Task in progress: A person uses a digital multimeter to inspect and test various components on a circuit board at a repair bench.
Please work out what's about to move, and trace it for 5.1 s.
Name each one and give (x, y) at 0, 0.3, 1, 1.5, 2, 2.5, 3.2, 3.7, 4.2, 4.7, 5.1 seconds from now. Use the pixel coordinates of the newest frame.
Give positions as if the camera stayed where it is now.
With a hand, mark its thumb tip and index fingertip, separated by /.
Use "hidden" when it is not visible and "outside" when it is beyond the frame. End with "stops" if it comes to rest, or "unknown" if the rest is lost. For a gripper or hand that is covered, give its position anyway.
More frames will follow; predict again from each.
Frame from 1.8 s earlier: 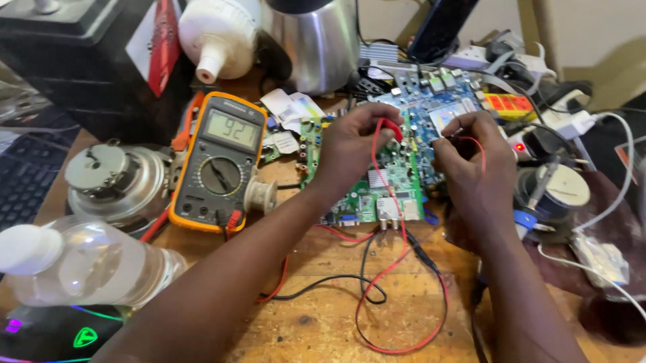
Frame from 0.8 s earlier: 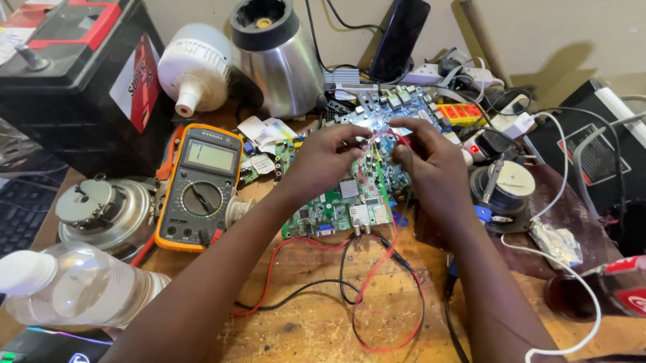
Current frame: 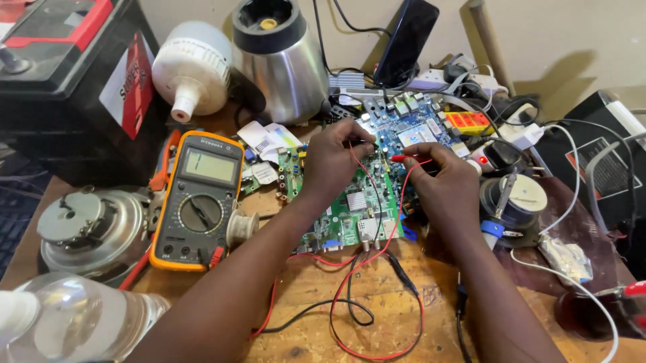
red multimeter probe: (403, 158) (401, 161) (403, 155) (400, 154) (400, 155) (404, 158) (404, 153) (401, 154) (402, 153) (410, 155) (424, 159)
left hand: (372, 147)/(373, 137) (372, 148)/(375, 140) (376, 150)/(376, 144) (376, 155)/(379, 147) (378, 156)/(378, 148) (373, 146)/(376, 140) (374, 147)/(375, 141) (378, 154)/(378, 148) (378, 152)/(379, 147) (374, 144)/(374, 139) (331, 128)/(349, 133)
right hand: (407, 161)/(406, 153) (404, 163)/(403, 153) (409, 158)/(406, 149) (410, 157)/(405, 148) (412, 156)/(407, 146) (419, 159)/(411, 149) (419, 157)/(411, 146) (413, 157)/(406, 145) (416, 154)/(407, 142) (424, 156)/(412, 149) (427, 168)/(415, 157)

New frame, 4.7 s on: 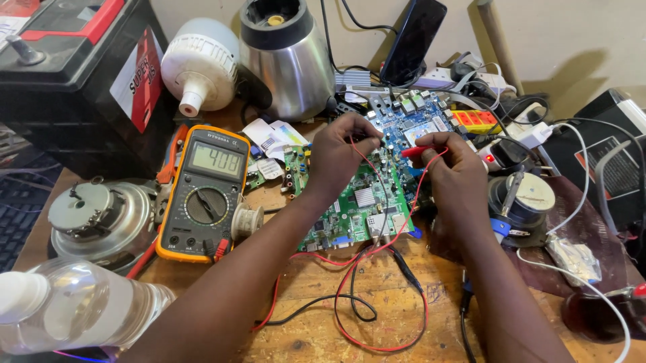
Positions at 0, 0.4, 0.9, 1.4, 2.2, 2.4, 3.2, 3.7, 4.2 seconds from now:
green circuit board: (348, 197) (348, 197) (346, 202) (374, 173) (404, 119) (408, 127) (396, 145) (394, 139) (394, 139)
red multimeter probe: (415, 151) (429, 156) (408, 182) (435, 162) (478, 130) (491, 120) (424, 146) (376, 164) (375, 166)
black multimeter probe: (361, 136) hidden hidden hidden hidden hidden (339, 146) stops
left hand: (378, 140)/(379, 135) (336, 124)/(354, 129) (370, 154)/(349, 139) (381, 116)/(364, 98) (351, 98)/(354, 58) (329, 130)/(346, 103) (338, 151)/(335, 137) (337, 96)/(331, 126) (344, 141)/(347, 140)
right hand: (429, 152)/(417, 145) (431, 164)/(420, 154) (385, 182)/(395, 180) (414, 160)/(416, 150) (444, 140)/(442, 124) (470, 130)/(474, 116) (449, 149)/(438, 129) (373, 168)/(367, 158) (371, 172)/(369, 158)

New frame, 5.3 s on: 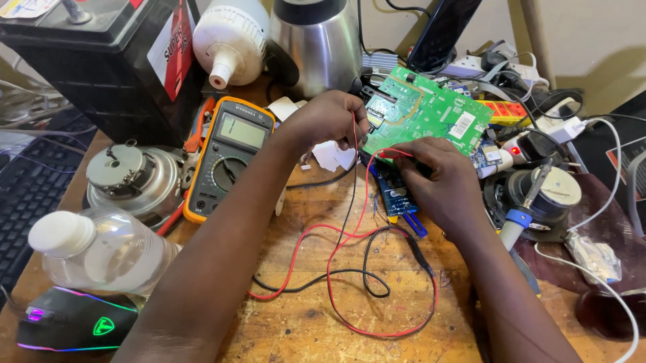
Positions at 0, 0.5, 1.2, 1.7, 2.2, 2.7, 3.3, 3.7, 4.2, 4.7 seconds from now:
red multimeter probe: (394, 153) (390, 153) (390, 152) (390, 152) (389, 152) (389, 153) (399, 150) (403, 150) (413, 146) (413, 148)
left hand: (357, 144)/(364, 134) (358, 141)/(364, 135) (359, 140)/(362, 135) (358, 142)/(362, 135) (360, 142)/(362, 135) (359, 141)/(363, 134) (358, 141)/(362, 134) (361, 140)/(365, 133) (371, 142)/(371, 135) (372, 146)/(377, 137)
right hand: (397, 157)/(388, 146) (397, 159)/(387, 150) (399, 159)/(387, 146) (400, 157)/(387, 147) (400, 157)/(386, 145) (400, 158)/(387, 148) (405, 153)/(390, 142) (409, 149)/(395, 142) (421, 153)/(406, 144) (420, 152)/(406, 142)

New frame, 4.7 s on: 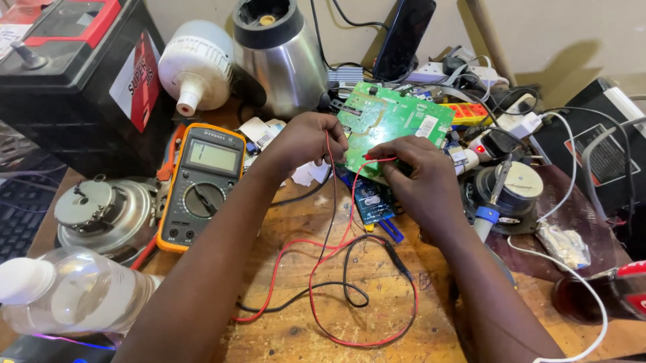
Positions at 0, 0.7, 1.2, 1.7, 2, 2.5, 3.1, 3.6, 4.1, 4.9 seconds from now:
red multimeter probe: (376, 157) (363, 162) stops
left hand: (341, 158)/(345, 149) (334, 153)/(337, 145) (337, 149)/(337, 144) stops
right hand: (384, 161)/(369, 153) (373, 163)/(361, 152) stops

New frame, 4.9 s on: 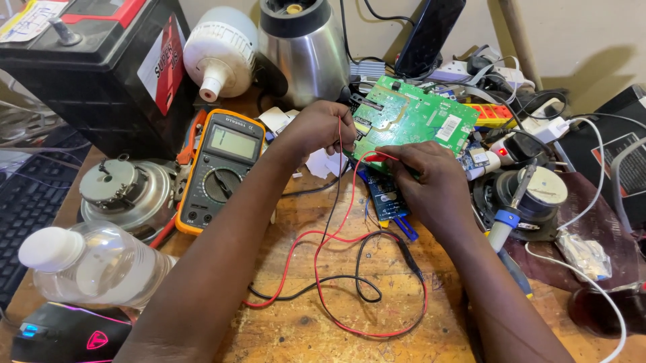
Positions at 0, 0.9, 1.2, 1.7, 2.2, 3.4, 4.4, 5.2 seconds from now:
red multimeter probe: (378, 157) (377, 157) (378, 158) (378, 157) (385, 152) (390, 147) (364, 150) (364, 151)
black multimeter probe: (346, 152) (345, 152) (345, 152) (346, 152) (352, 155) (342, 166) stops
left hand: (357, 140)/(355, 136) (355, 140)/(354, 137) (356, 139)/(354, 137) (353, 142)/(353, 138) (360, 154)/(363, 143) (357, 169)/(350, 160) stops
right hand: (390, 160)/(378, 147) (390, 160)/(378, 148) (391, 159)/(378, 147) (391, 159)/(378, 146) (399, 154)/(387, 144) (382, 154)/(387, 142) (378, 154)/(365, 141) (376, 155)/(366, 143)

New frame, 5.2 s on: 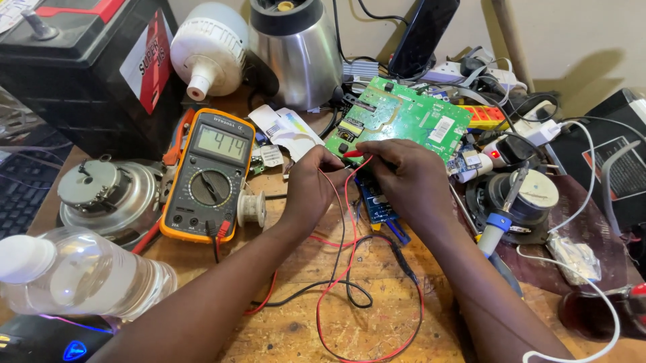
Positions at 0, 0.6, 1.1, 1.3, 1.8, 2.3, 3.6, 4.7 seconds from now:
red multimeter probe: (356, 153) (370, 155) (370, 156) (370, 156) (370, 156) (369, 157) (368, 156) (375, 144)
black multimeter probe: (332, 166) (320, 161) (321, 162) (322, 161) (323, 161) (322, 162) (322, 161) (327, 163)
left hand: (350, 172)/(343, 167) (331, 165)/(324, 160) (334, 166)/(326, 160) (334, 165)/(326, 161) (334, 165)/(328, 160) (335, 165)/(328, 161) (336, 165)/(328, 160) (340, 168)/(334, 163)
right hand: (368, 158)/(358, 145) (381, 158)/(370, 151) (382, 156)/(372, 150) (381, 156)/(372, 150) (381, 158)/(371, 150) (382, 156)/(371, 149) (380, 155)/(371, 149) (390, 141)/(379, 135)

